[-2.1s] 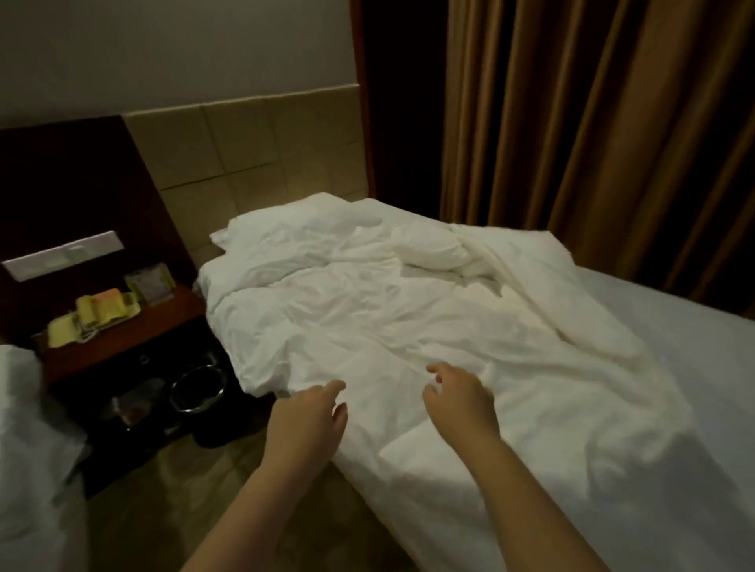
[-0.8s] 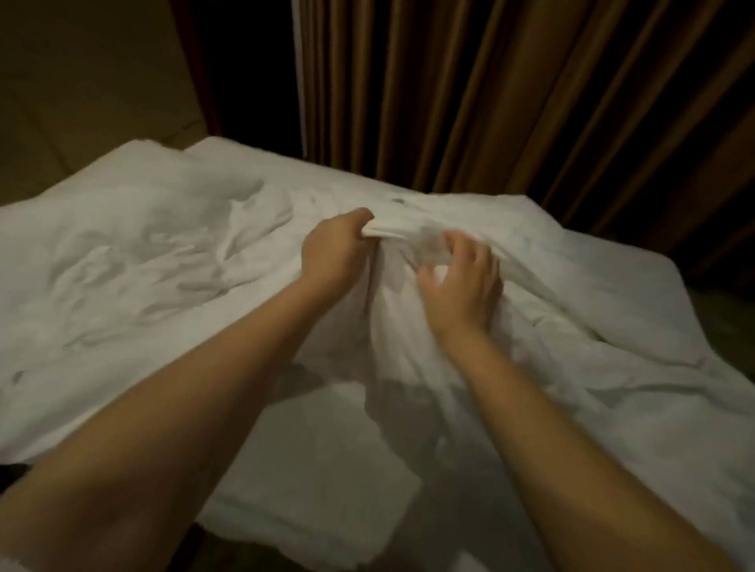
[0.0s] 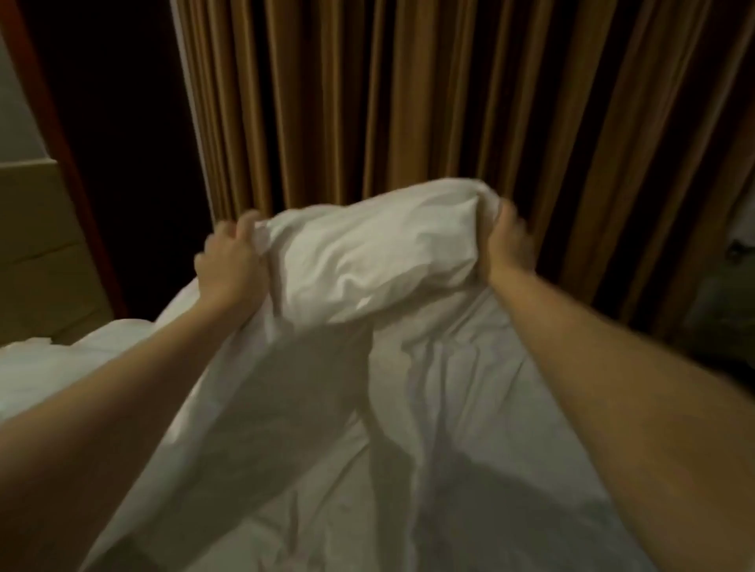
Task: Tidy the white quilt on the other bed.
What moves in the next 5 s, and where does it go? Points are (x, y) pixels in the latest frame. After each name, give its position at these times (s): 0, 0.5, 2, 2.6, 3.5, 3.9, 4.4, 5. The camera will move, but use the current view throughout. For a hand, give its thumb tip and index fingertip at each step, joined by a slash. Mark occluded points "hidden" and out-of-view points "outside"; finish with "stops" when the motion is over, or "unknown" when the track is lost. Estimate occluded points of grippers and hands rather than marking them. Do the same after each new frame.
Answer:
white quilt: (372, 342) (333, 466) (364, 486) (338, 480) (398, 489) outside outside outside
left hand: (256, 241)/(257, 221) (350, 549)/(363, 495) outside/(405, 557) outside/(340, 550) outside outside outside outside
right hand: (494, 215)/(501, 206) outside (577, 460)/(569, 457) outside outside outside outside outside

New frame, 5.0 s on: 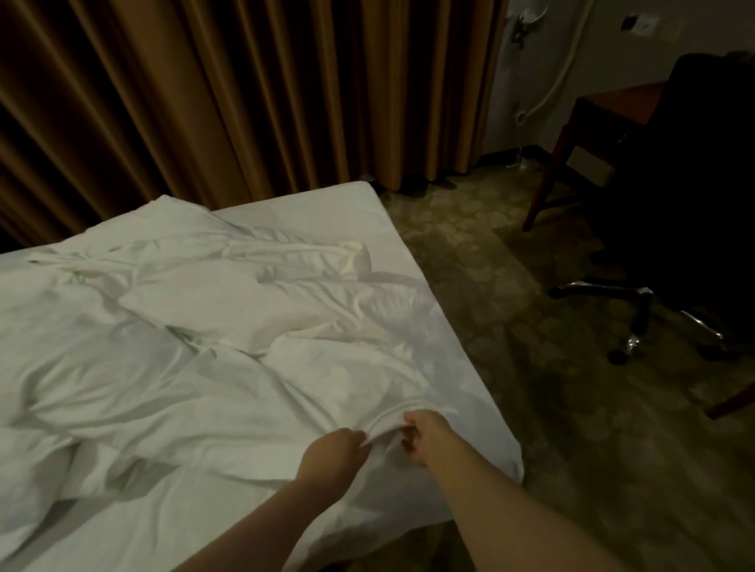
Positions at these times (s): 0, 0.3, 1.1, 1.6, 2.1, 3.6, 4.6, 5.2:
white quilt: (177, 354) (185, 331) (183, 358) (183, 358) (142, 366) (155, 351) (280, 202) (198, 327)
left hand: (371, 436)/(364, 436) (356, 337)/(349, 343) (347, 360)/(349, 354) (243, 252)/(239, 235) (247, 341)/(249, 344) (205, 225)/(221, 245) (270, 28)/(258, 4) (259, 278)/(246, 263)
right hand: (401, 415)/(400, 418) (397, 289)/(421, 261) (397, 341)/(410, 320) (292, 238)/(299, 225) (266, 271)/(296, 246) (212, 242)/(217, 244) (321, 52)/(347, 33) (297, 258)/(301, 244)

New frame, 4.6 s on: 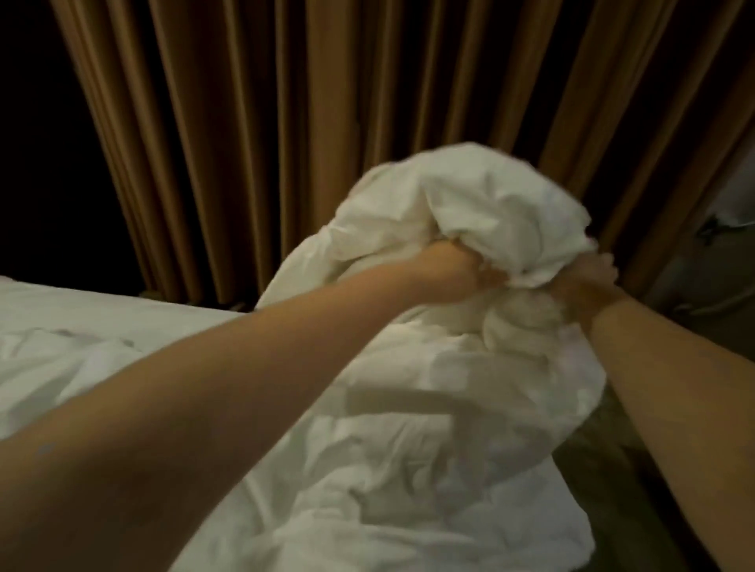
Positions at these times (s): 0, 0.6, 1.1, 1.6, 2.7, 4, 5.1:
white quilt: (389, 389) (224, 492) (181, 494) (139, 509) (82, 497) (101, 487) outside
left hand: (502, 261)/(490, 217) outside/(312, 517) outside outside outside outside outside
right hand: (531, 264)/(575, 250) (387, 537)/(399, 494) outside outside outside outside outside

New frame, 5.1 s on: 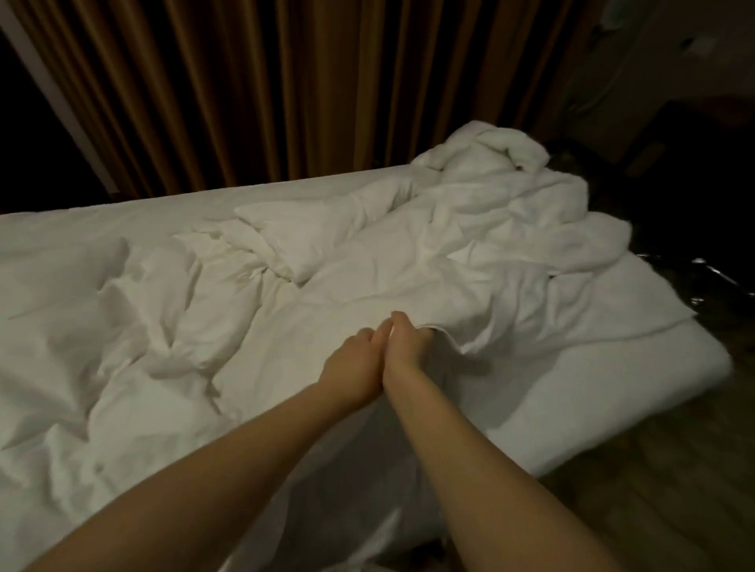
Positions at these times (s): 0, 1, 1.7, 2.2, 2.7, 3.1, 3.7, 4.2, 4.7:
white quilt: (319, 307) (452, 271) (426, 309) (333, 342) (333, 342) (104, 406) outside outside (349, 325)
white pillow: (53, 283) (53, 283) (53, 283) (53, 283) (53, 283) (53, 283) (53, 283) outside outside
left hand: (392, 361)/(390, 320) (438, 352)/(428, 348) (444, 367)/(430, 345) (198, 493)/(175, 470) outside outside outside outside outside
right hand: (391, 318)/(392, 321) (611, 348)/(628, 349) (473, 341)/(481, 313) (270, 383)/(256, 340) (4, 453)/outside outside outside outside outside

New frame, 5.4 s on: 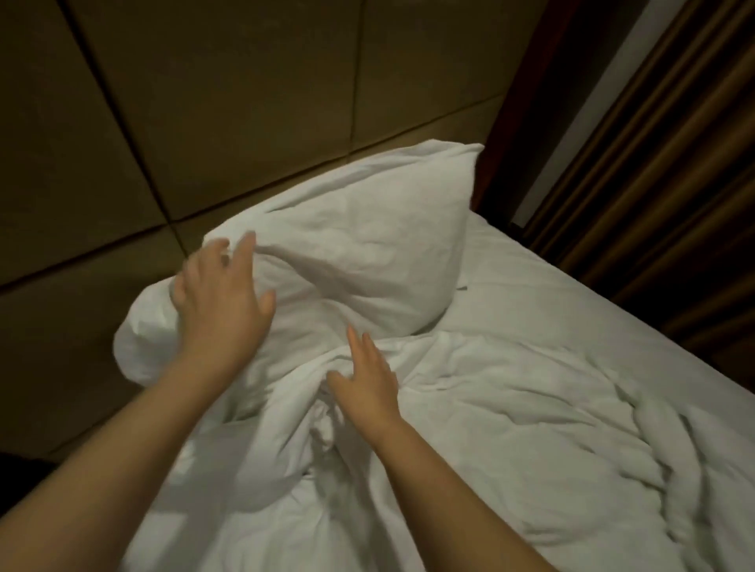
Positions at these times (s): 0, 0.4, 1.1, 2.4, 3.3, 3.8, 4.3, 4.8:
white quilt: (484, 472) (484, 472) (484, 472) (484, 472) outside outside outside (559, 459)
white pillow: (324, 265) (429, 268) (429, 268) (429, 268) (429, 268) (429, 268) hidden hidden
left hand: (270, 290)/(245, 235) (452, 504)/(445, 430) unknown
right hand: (329, 368)/(347, 323) (503, 508)/(534, 441) unknown

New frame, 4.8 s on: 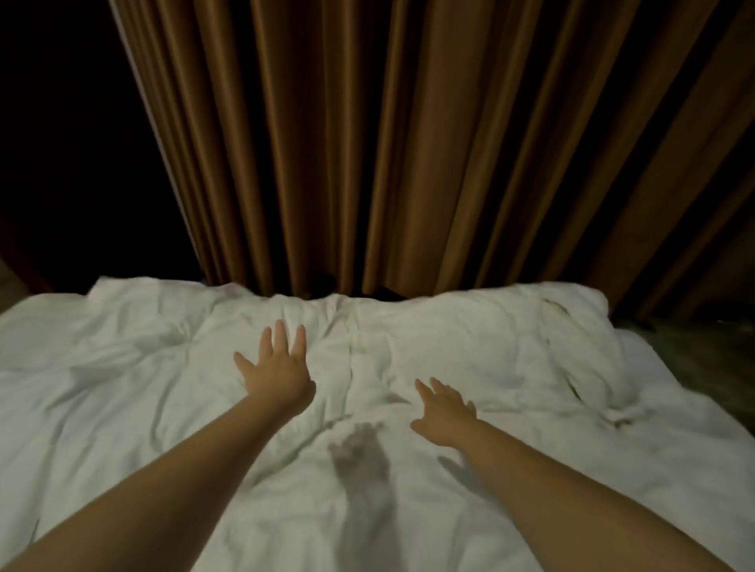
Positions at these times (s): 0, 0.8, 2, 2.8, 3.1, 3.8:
white quilt: (354, 425) (354, 425) (354, 425) outside outside outside
left hand: (306, 373)/(298, 320) outside outside outside outside outside
right hand: (411, 418)/(417, 376) outside outside outside outside outside

